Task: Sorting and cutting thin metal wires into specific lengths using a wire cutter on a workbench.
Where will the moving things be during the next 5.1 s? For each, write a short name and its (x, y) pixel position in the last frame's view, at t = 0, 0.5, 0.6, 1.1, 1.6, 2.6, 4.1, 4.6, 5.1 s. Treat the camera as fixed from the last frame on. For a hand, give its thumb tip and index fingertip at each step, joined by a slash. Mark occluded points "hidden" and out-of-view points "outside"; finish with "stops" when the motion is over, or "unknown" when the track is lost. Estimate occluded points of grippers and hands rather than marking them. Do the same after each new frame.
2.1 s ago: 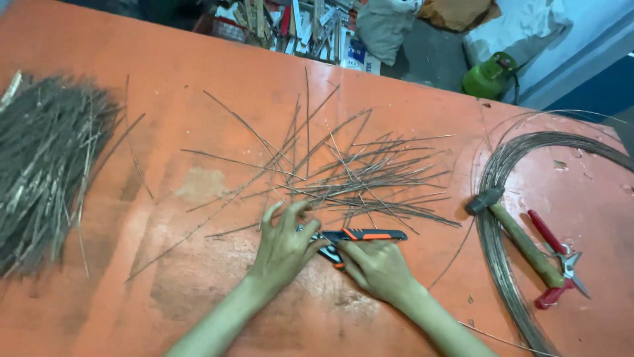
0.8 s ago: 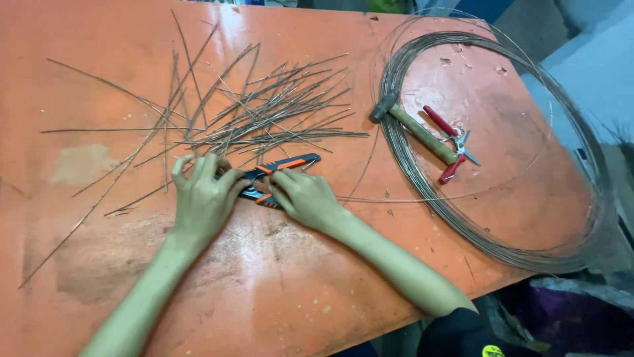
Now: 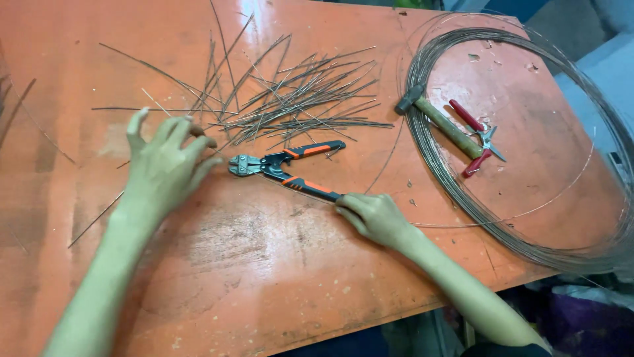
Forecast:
hammer with wooden handle: (440, 122) (440, 122) (440, 122) (434, 119) (461, 131) (467, 131) (457, 127) (449, 132) (440, 131)
long thin wire strand: (436, 226) (454, 233) (472, 232) (487, 219) (529, 196) (536, 186) (530, 170) (530, 168) (522, 165)
left hand: (213, 158)/(208, 146) (339, 182)/(327, 178) (353, 182)/(340, 177) (397, 154)/(392, 142) (409, 148)/(408, 135) (425, 141)/(428, 136) (428, 141)/(424, 118) (414, 152)/(421, 121) (417, 157)/(411, 133)
right hand: (341, 210)/(338, 206) (360, 201)/(354, 188) (386, 180)/(381, 169) (429, 127)/(444, 121) (455, 136)/(471, 133) (462, 135)/(478, 132) (452, 131)/(467, 130) (444, 133)/(456, 131) (433, 132)/(445, 128)

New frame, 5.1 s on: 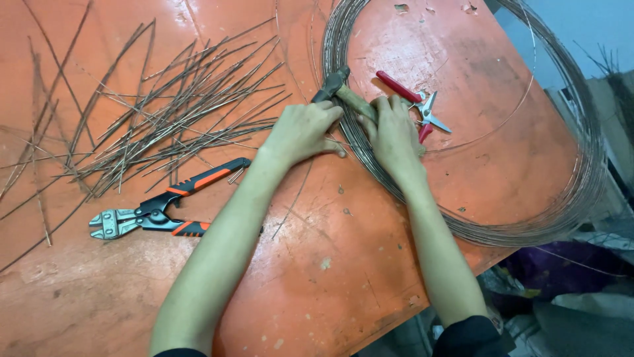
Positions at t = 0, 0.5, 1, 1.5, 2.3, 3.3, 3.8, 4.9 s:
long thin wire strand: (461, 146) (457, 145) (474, 137) (495, 142) (485, 95) (353, 167) (284, 215) (167, 268)
left hand: (343, 154)/(331, 126) (348, 158)/(332, 130) (346, 155)/(339, 119) (355, 157)/(329, 139) (359, 147)/(333, 130) (271, 130)/(255, 111) (236, 197)/(203, 174) (107, 262)/(77, 262)
right hand: (358, 118)/(372, 109) (354, 155)/(357, 147) (391, 140)/(395, 142) (415, 163)/(423, 167) (415, 105)/(447, 62) (317, 154)/(318, 156) (239, 218)/(236, 206) (111, 279)/(107, 266)

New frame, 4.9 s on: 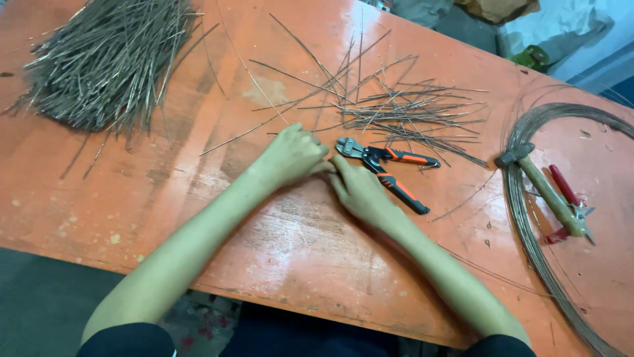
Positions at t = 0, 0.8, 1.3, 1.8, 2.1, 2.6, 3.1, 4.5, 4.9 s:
long thin wire strand: (362, 193) (305, 178) (295, 169) (275, 162) (267, 165) (280, 156) (265, 190) (214, 178) (203, 183)
left hand: (332, 167)/(317, 157) (297, 180)/(278, 166) (292, 167)/(274, 157) (268, 159)/(247, 143) (265, 168)/(243, 146) (278, 156)/(261, 133) (272, 189)/(256, 176) (195, 137)/(171, 120) (154, 129)/(118, 102)
right hand: (331, 177)/(331, 169) (290, 181)/(294, 167) (291, 180)/(295, 169) (279, 176)/(278, 167) (269, 173)/(272, 168) (282, 163)/(277, 158) (266, 191)/(265, 176) (224, 190)/(224, 182) (223, 199)/(226, 194)

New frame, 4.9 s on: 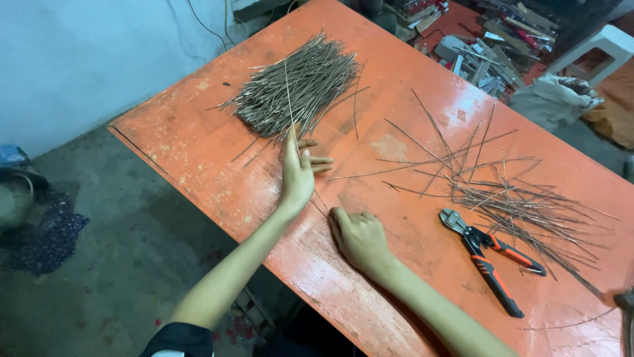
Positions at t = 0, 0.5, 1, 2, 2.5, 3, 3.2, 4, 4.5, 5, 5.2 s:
long thin wire strand: (322, 203) (320, 212) (320, 232) (317, 243) (295, 202) (379, 131) (404, 134) (432, 159) (450, 171) (434, 172) (443, 178)
left hand: (305, 150)/(291, 124) (299, 156)/(291, 127) (305, 159)/(309, 127) (328, 183)/(346, 153) (387, 140)/(395, 114) (386, 133)/(385, 135) (397, 137)/(392, 142) (423, 169)/(430, 154) (444, 182)/(450, 166) (428, 161)/(421, 157) (440, 173)/(422, 172)
right hand: (332, 222)/(336, 219) (328, 224)/(333, 220) (345, 206)/(348, 191) (369, 147)/(378, 116) (353, 154)/(357, 150) (442, 153)/(446, 142) (504, 153)/(503, 145) (499, 185)/(492, 182) (467, 179)/(462, 179) (486, 191)/(472, 191) (483, 190)/(466, 180)

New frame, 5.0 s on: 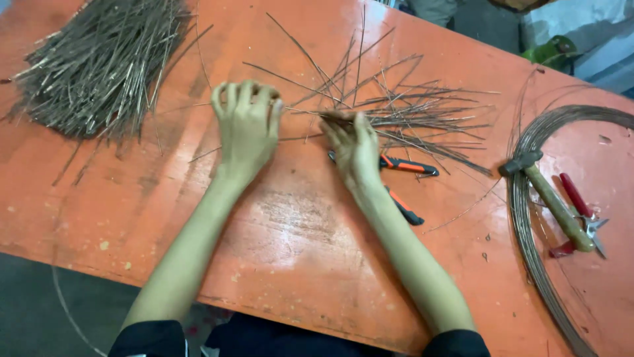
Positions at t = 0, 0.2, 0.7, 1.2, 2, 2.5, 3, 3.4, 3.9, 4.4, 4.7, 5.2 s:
long thin wire strand: (297, 111) (306, 115) (335, 136) (355, 150) (353, 131) (380, 130) (356, 137) (321, 137) (345, 147) (346, 156) (342, 141) (337, 146)
left hand: (283, 101)/(275, 99) (300, 110)/(281, 116) (329, 132)/(323, 127) (349, 155)/(344, 144) (325, 125)/(317, 126) (349, 125)/(350, 130) (316, 138)/(323, 133) (273, 141)/(266, 138) (340, 145)/(328, 148) (343, 153)/(328, 155) (334, 137)/(324, 136) (334, 146)/(320, 148)
right hand: (359, 112)/(345, 117) (349, 114)/(333, 108) (365, 139)/(350, 147) (389, 146)/(375, 152) (426, 139)/(433, 141) (446, 146)/(454, 144) (422, 140)/(425, 135) (402, 137)/(400, 135) (405, 128)/(391, 128) (402, 130)/(392, 125) (408, 126)/(390, 123) (404, 123)/(382, 125)

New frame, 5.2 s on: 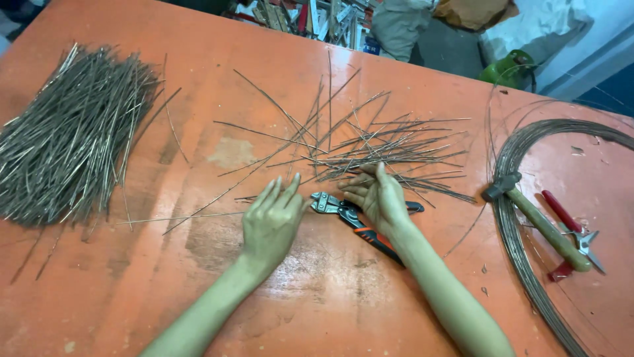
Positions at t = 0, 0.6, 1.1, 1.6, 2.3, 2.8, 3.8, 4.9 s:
long thin wire strand: (317, 196) (331, 194) (328, 192) (328, 191) (324, 189) (336, 196) (328, 196) (303, 183)
left hand: (313, 200)/(299, 203) (318, 198)/(306, 202) (311, 199)/(299, 203) (311, 196)/(302, 198) (300, 195)/(295, 189) (316, 207)/(309, 203) (309, 202)/(299, 192) (294, 184)/(280, 183)
right hand: (382, 164)/(361, 167) (387, 155)/(370, 156) (388, 167)/(378, 166) (396, 163)/(395, 159) (391, 167)/(392, 166) (394, 159)/(397, 164) (377, 168)/(390, 162) (377, 154)/(429, 144)

